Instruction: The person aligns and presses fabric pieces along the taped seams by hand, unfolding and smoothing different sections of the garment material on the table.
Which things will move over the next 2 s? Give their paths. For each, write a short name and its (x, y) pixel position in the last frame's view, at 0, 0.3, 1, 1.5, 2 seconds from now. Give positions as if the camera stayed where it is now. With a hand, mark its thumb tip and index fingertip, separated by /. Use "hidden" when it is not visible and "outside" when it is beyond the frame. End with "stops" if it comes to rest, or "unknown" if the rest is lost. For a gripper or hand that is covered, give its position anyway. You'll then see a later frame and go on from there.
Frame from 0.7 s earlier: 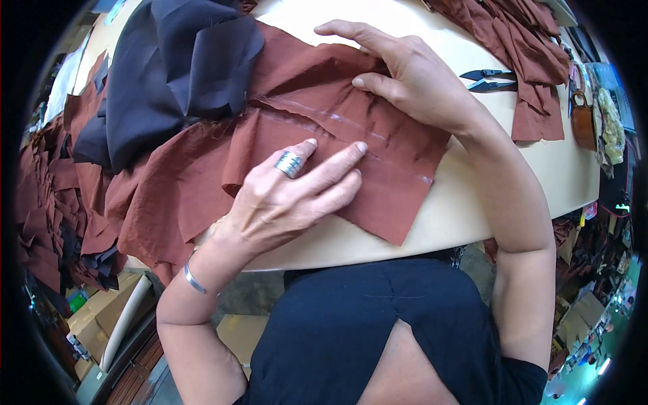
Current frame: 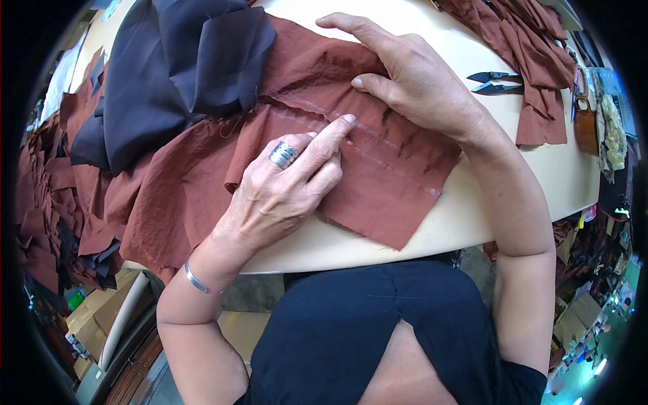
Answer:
left hand: (318, 170)/(331, 153) (320, 174)/(335, 162) (306, 170)/(323, 142) (308, 168)/(322, 151) (318, 179)/(332, 170)

